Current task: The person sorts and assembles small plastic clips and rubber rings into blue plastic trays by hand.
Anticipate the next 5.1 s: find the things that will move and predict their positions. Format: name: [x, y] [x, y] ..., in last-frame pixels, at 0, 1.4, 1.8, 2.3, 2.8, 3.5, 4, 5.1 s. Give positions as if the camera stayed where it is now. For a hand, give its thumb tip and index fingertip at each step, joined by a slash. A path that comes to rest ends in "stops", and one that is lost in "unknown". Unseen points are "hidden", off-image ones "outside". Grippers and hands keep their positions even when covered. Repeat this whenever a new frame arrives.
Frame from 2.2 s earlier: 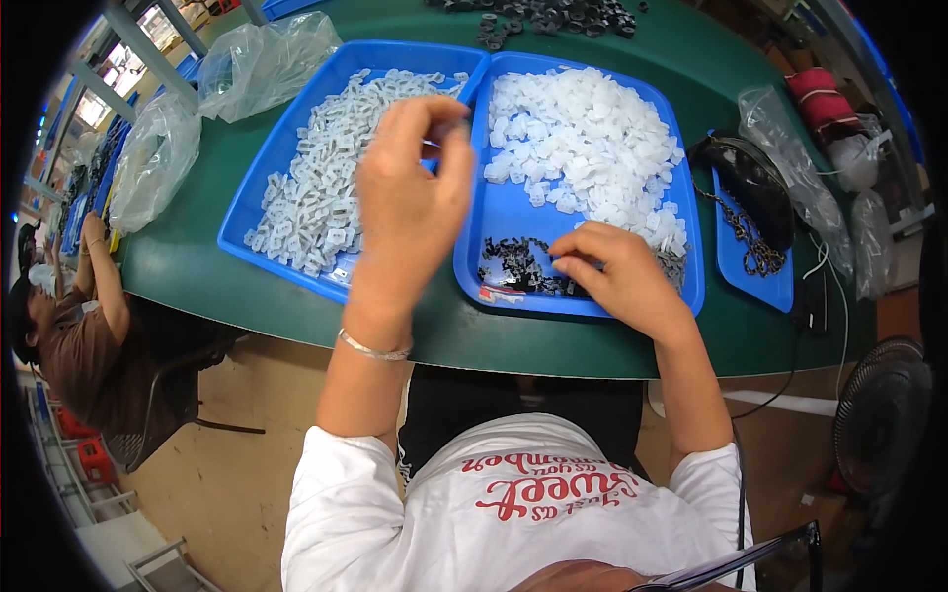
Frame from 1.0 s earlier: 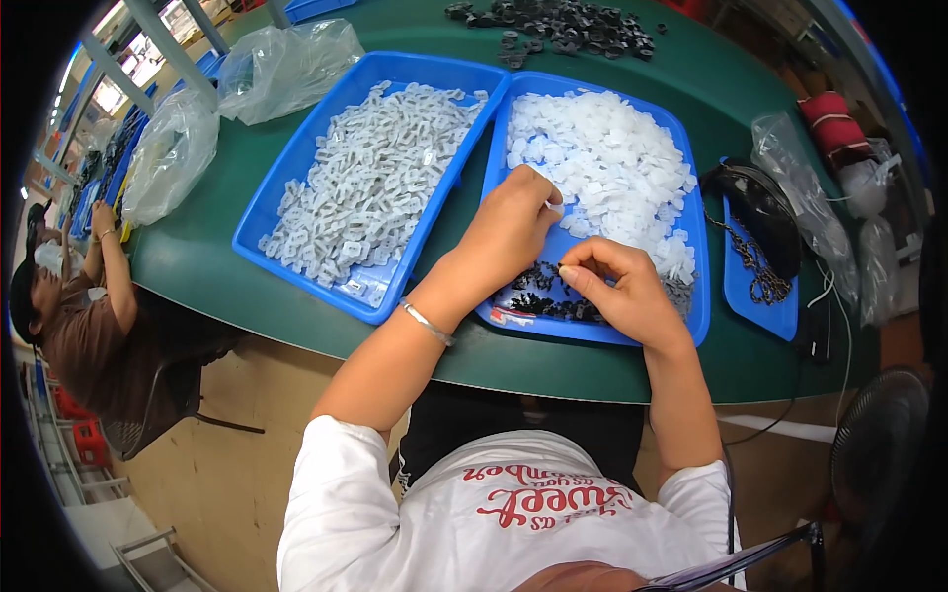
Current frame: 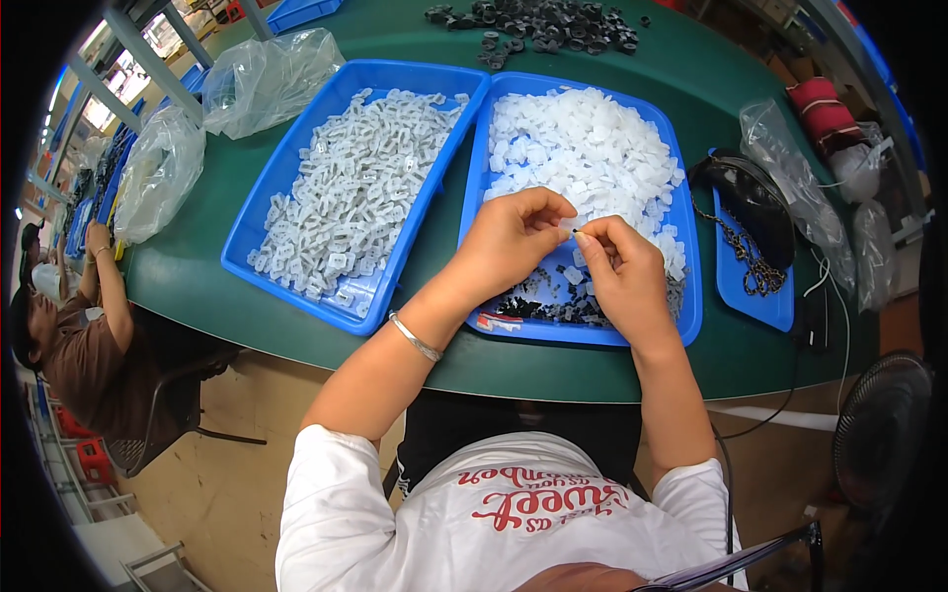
small translucent white plastic clip: [567, 225] [560, 214] [572, 226] [574, 228] [573, 238] [588, 244] stops
left hand: [563, 238]/[570, 218] [568, 224]/[567, 206] [573, 227]/[574, 219] [569, 226]/[575, 215] [568, 240]/[578, 230] [580, 251]/[589, 247] [577, 242]/[587, 237] [579, 244]/[584, 229]
right hand: [583, 240]/[585, 241] [620, 229]/[618, 223] [635, 283]/[637, 277] [619, 289]/[620, 277] [612, 285]/[615, 282] [604, 244]/[606, 234] [603, 238]/[600, 229] [589, 251]/[594, 239]

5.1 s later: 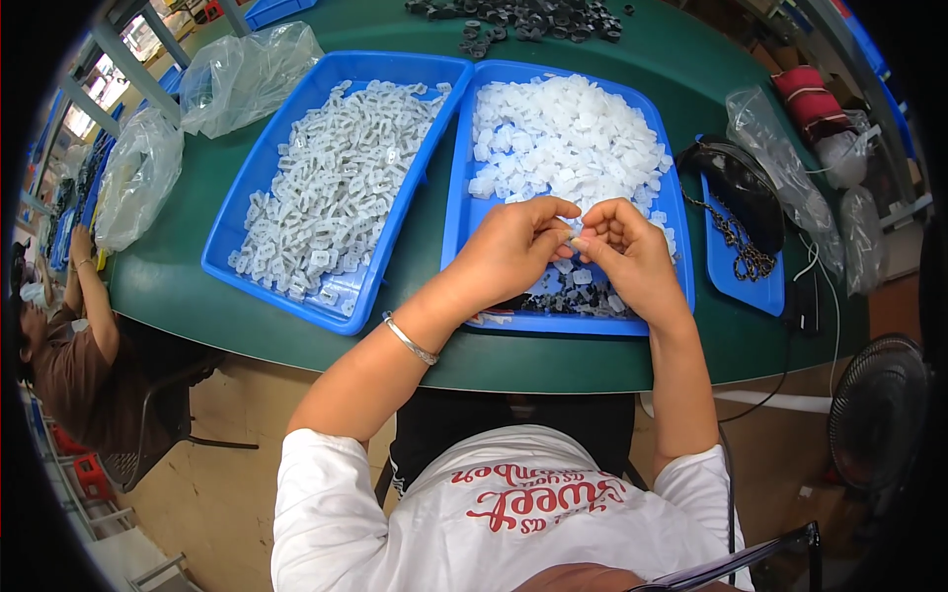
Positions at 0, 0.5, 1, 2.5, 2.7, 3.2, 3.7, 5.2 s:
small translucent white plastic clip: hidden hidden hidden [536, 203] [549, 218] [552, 217] [557, 228] [555, 218]
tiny black insert: hidden hidden hidden hidden [554, 236] [559, 219] hidden [555, 214]
left hand: [568, 233]/[573, 217] [565, 222]/[569, 207] [564, 224]/[569, 210] [531, 206]/[531, 191] [539, 213]/[543, 204] [542, 213]/[550, 208] [549, 227]/[556, 218] [550, 221]/[550, 216]
right hand: [579, 239]/[583, 228] [580, 233]/[579, 225] [579, 234]/[577, 227] [552, 274]/[552, 271] [559, 245]/[556, 247] [570, 223]/[572, 221] [576, 223]/[574, 222] [559, 221]/[563, 226]

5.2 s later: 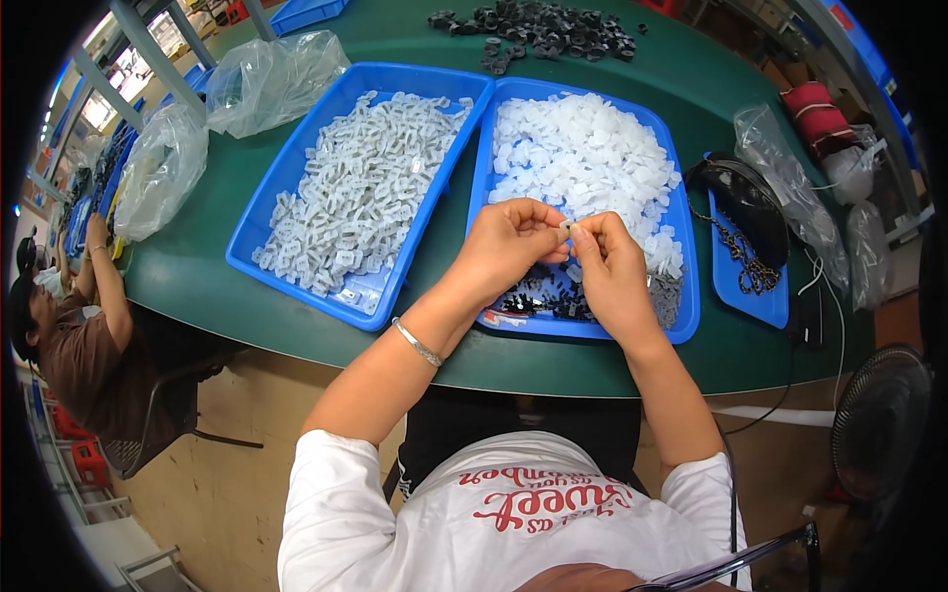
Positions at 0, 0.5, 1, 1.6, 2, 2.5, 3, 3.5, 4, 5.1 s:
small translucent white plastic clip: [569, 229] [569, 225] [557, 226] [562, 246] [568, 251] [569, 250] stops
tiny black insert: [569, 225] hidden hidden hidden hidden hidden [570, 250] [576, 253] [579, 253] hidden
left hand: [564, 231]/[565, 227] [568, 230]/[567, 225] [564, 224]/[569, 200] [565, 241]/[572, 237] [568, 249]/[575, 241] [570, 250]/[575, 243] [564, 249]/[573, 240] [567, 258]/[581, 239] [574, 251]/[582, 231] [573, 247]/[578, 230]
right hand: [573, 232]/[576, 237] [577, 221]/[575, 223] [627, 248]/[616, 246] [639, 301]/[637, 291] [637, 299]/[641, 294] [634, 284]/[632, 279] [584, 257]/[583, 244] [587, 253]/[587, 239] [592, 257]/[591, 245] [580, 251]/[582, 243]

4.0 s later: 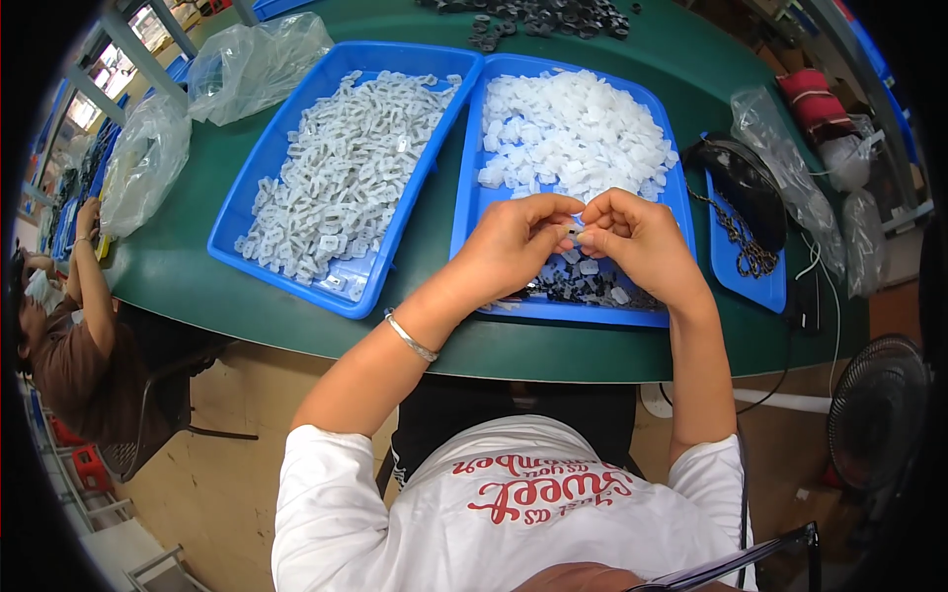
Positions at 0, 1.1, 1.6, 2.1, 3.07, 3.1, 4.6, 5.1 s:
small translucent white plastic clip: hidden hidden hidden hidden [545, 206] [551, 210] [560, 220] [566, 234]
left hand: [568, 231]/[577, 209] [567, 227]/[572, 209] [565, 221]/[570, 212] [358, 119]/[355, 108] [538, 206]/[540, 199] [542, 209]/[546, 201] [555, 214]/[565, 210] [562, 230]/[572, 220]
right hand: [587, 237]/[586, 224] [575, 231]/[576, 223] [581, 231]/[577, 224] [553, 290]/[549, 270] [564, 241]/[563, 242] [567, 235]/[565, 235] [575, 228]/[586, 228] [581, 241]/[590, 231]

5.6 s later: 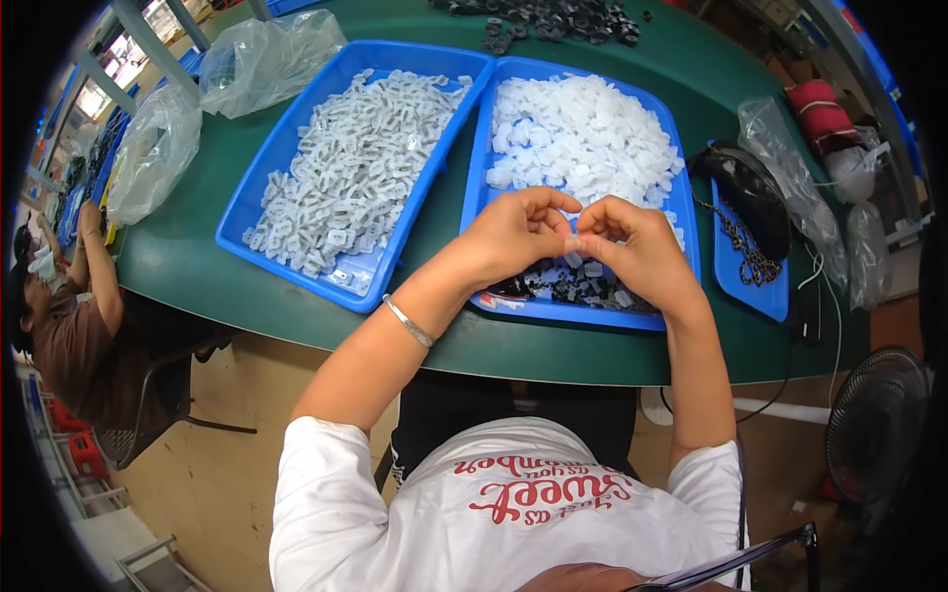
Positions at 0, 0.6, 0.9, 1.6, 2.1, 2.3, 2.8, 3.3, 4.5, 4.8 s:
small translucent white plastic clip: [573, 232] [560, 218] [571, 231] [571, 236] [575, 232] [576, 232] [574, 229] [574, 229] hidden hidden
tiny black insert: hidden hidden hidden hidden hidden hidden hidden hidden [573, 255] [581, 233]
left hand: [574, 242]/[580, 217] [567, 221]/[571, 199] [570, 233]/[574, 221] [569, 241]/[579, 234] [567, 234]/[581, 215] [565, 233]/[578, 209] [569, 232]/[572, 210] [568, 224]/[570, 206] [552, 232]/[552, 221] [558, 216]/[554, 209]
right hand: [581, 244]/[584, 232] [642, 261]/[643, 253] [649, 282]/[650, 270] [630, 255]/[627, 253] [592, 236]/[587, 233] [589, 234]/[588, 230] [581, 234]/[580, 229] [587, 231]/[582, 226] [580, 263]/[579, 257] [587, 241]/[584, 232]

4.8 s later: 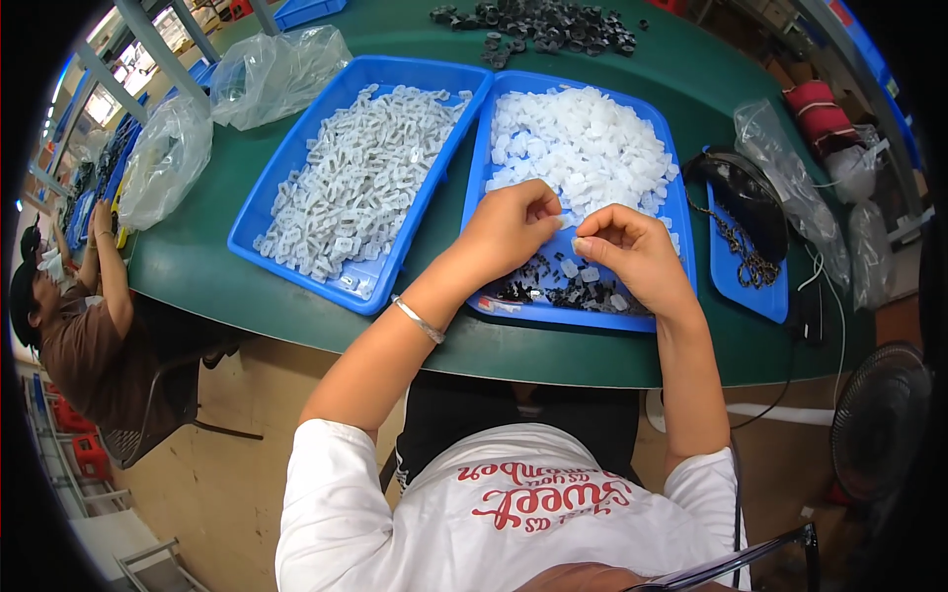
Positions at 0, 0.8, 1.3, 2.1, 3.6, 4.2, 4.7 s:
left hand: [554, 223]/[550, 217] [557, 222]/[560, 212] [562, 226]/[561, 215] [564, 222]/[561, 209] [567, 234]/[569, 222] [569, 236]/[570, 226] [566, 238]/[578, 224]
right hand: [581, 246]/[578, 237] [577, 227]/[576, 222] [574, 227]/[582, 223] [586, 231]/[582, 218] [625, 277]/[629, 274] [627, 278]/[626, 270] [604, 246]/[598, 227]

